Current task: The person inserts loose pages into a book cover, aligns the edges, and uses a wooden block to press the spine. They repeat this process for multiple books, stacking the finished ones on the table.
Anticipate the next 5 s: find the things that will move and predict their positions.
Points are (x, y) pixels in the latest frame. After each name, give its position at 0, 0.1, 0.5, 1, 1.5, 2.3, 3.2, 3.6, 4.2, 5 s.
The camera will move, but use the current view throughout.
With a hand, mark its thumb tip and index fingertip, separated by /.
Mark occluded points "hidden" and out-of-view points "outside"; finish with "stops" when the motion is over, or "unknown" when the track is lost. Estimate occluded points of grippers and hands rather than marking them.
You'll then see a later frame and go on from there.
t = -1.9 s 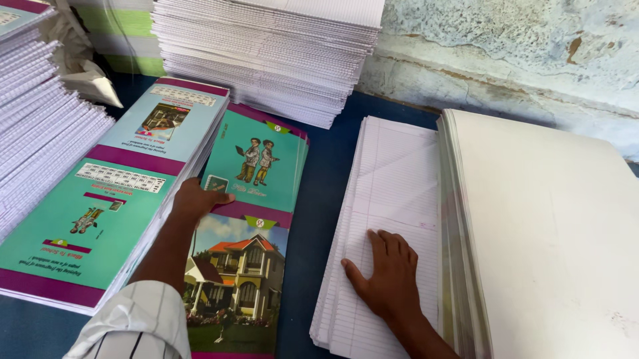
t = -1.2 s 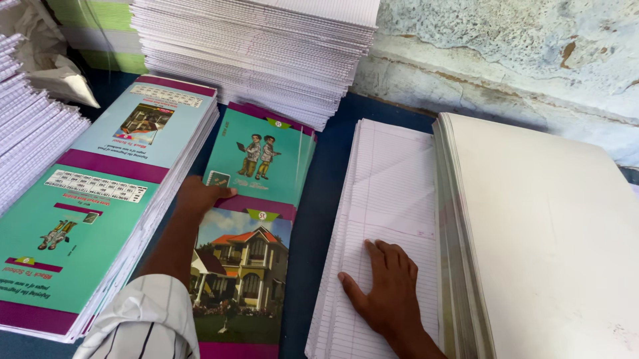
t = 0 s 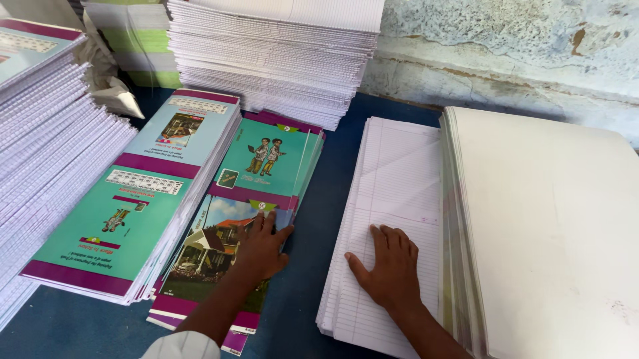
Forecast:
left hand: (284, 259)/(290, 226) (289, 257)/(291, 224) (346, 234)/(338, 221) (455, 286)/(421, 268) (522, 332)/(458, 269) (514, 325)/(454, 272) (502, 324)/(482, 268) (500, 317)/(478, 265) (511, 317)/(487, 275) (494, 276)/(469, 240)
right hand: (350, 257)/(375, 229) (350, 258)/(375, 229) (352, 257)/(374, 229) (465, 247)/(458, 231) outside outside outside outside outside outside

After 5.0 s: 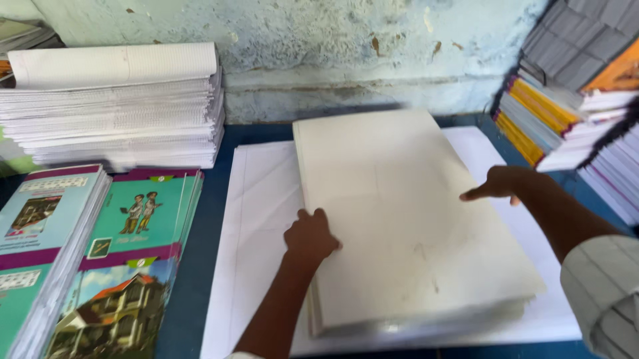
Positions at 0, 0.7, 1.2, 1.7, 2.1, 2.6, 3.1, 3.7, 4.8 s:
large cover sheet, white inside and printed outside: (394, 204) (393, 201) (398, 202) (406, 197) (412, 201) (422, 201) (418, 201) (410, 196) (384, 189)
left hand: (337, 249)/(316, 225) (339, 247)/(305, 212) (347, 243)/(308, 220) (336, 228)/(308, 235) (333, 237)/(319, 238) (349, 239)/(332, 236) (352, 241)/(333, 234) (359, 240)/(339, 236) (350, 209)/(349, 216)
right hand: (462, 199)/(498, 187) (465, 213)/(485, 211) (478, 233)/(502, 228) (502, 208)/(494, 200) (505, 215)/(503, 202) (515, 180)/(499, 172) (416, 207)/(430, 175) (403, 211)/(406, 186) (392, 196)/(405, 159)

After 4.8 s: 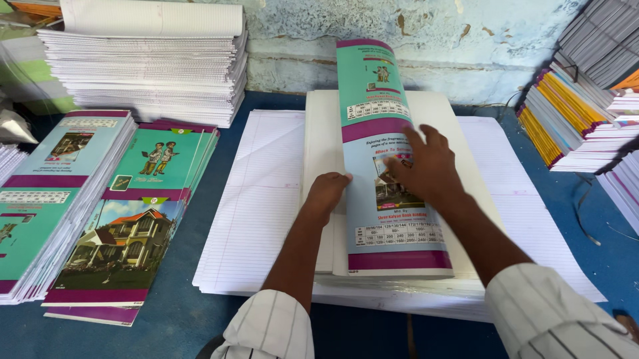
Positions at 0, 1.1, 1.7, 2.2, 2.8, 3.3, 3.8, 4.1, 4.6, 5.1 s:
left hand: (349, 175)/(348, 184) (349, 187)/(330, 183) (348, 189)/(329, 182) (346, 188)/(327, 179) (345, 188)/(330, 185) (341, 188)/(330, 185) (352, 183)/(346, 177) (362, 191)/(350, 171) (362, 191)/(357, 158) (361, 192)/(354, 169)
right hand: (388, 163)/(407, 129) (379, 177)/(402, 146) (385, 166)/(401, 140) (385, 170)/(401, 146) (384, 171)/(399, 147) (385, 172)/(398, 149) (382, 174)/(396, 150) (382, 176)/(395, 153) (380, 177)/(394, 156) (379, 179)/(393, 158)

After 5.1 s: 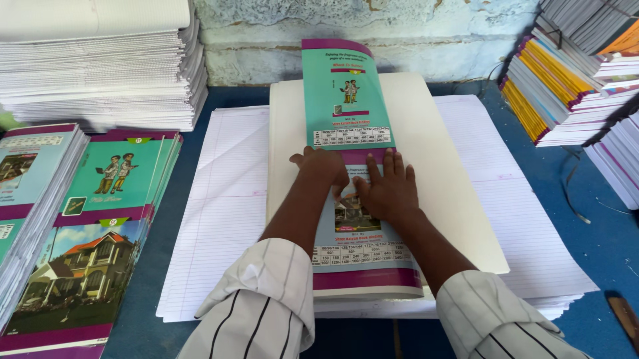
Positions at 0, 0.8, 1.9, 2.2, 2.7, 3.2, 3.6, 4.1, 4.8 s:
wooden block: (625, 317) (625, 317) (625, 317) (625, 317) (625, 317) outside outside outside (508, 169)
left hand: (337, 198)/(330, 171) (351, 207)/(334, 173) (348, 205)/(333, 173) stops
right hand: (357, 180)/(372, 155) (360, 180)/(373, 156) (524, 161)/(534, 177) (568, 196)/(575, 198) (602, 261)/(610, 263) (625, 325)/outside (617, 325)/outside (607, 293)/(608, 283) (487, 180)/(489, 163)

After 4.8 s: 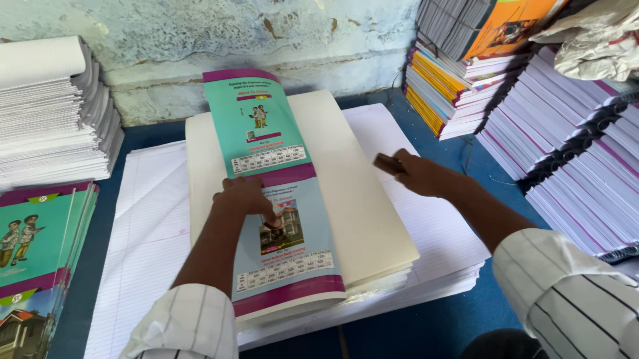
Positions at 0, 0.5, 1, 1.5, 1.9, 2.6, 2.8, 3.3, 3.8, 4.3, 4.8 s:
wooden block: (397, 169) (317, 188) (307, 188) (299, 187) (303, 190) (303, 185) (303, 178) (298, 168) (295, 157) (292, 141) (288, 127)
left hand: (274, 227)/(259, 188) (278, 226)/(261, 193) (280, 226)/(262, 194) (281, 228)/(260, 189) (281, 228)/(261, 189) (280, 227)/(259, 183) (280, 227)/(258, 182) (279, 228)/(258, 182) (281, 230)/(257, 179) (282, 228)/(259, 175) (282, 229)/(259, 173)
right hand: (397, 179)/(397, 164) (331, 193)/(324, 182) (328, 190)/(313, 177) (327, 189)/(313, 176) (325, 193)/(317, 176) (321, 195)/(309, 178) (320, 188)/(308, 172) (315, 177)/(303, 163) (313, 168)/(301, 154) (310, 152)/(300, 138) (304, 138)/(296, 124)

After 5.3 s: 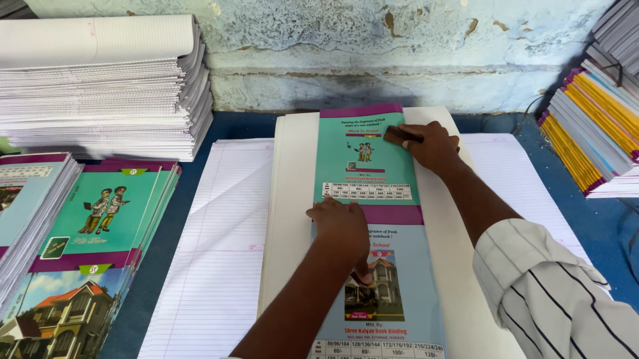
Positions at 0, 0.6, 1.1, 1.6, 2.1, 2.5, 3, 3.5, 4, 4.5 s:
wooden block: (403, 137) (406, 120) (404, 114) (403, 121) (403, 139) (406, 156) (407, 167) (408, 165) (406, 173) (407, 186)
left hand: (368, 284)/(347, 201) (368, 288)/(348, 200) (368, 287)/(348, 200) (366, 285)/(348, 199) (364, 280)/(346, 204) (365, 281)/(349, 211) (364, 281)/(349, 211) (364, 276)/(348, 205) (365, 271)/(347, 201) (365, 267)/(346, 205)
right hand: (406, 146)/(402, 126) (399, 124)/(404, 112) (397, 116)/(406, 109) (401, 128)/(406, 112) (403, 150)/(406, 131) (406, 167)/(405, 146) (408, 179)/(406, 159) (407, 175)/(407, 154) (411, 181)/(405, 162) (413, 195)/(404, 175)

